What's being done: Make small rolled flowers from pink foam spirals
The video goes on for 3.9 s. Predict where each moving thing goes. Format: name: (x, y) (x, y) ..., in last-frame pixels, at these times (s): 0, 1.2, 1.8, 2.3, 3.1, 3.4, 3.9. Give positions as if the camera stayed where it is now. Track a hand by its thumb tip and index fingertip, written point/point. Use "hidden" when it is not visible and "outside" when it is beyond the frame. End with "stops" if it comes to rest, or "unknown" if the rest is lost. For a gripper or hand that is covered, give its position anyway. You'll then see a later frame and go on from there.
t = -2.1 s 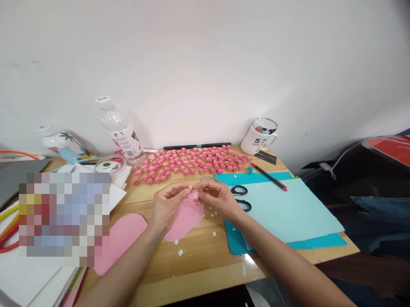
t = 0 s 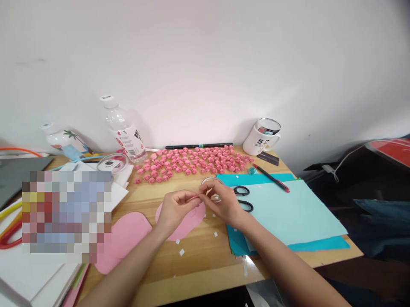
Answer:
left hand: (202, 201)/(201, 198) (191, 190)/(190, 192) (190, 187)/(190, 189) (201, 198)/(198, 192) (196, 195)/(196, 193) (197, 196)/(199, 194) (197, 197)/(199, 196)
right hand: (202, 196)/(201, 194) (199, 202)/(189, 200) (200, 196)/(196, 198) (199, 193)/(199, 192) (198, 195)/(195, 192) (199, 194)/(196, 194) (201, 197)/(195, 197)

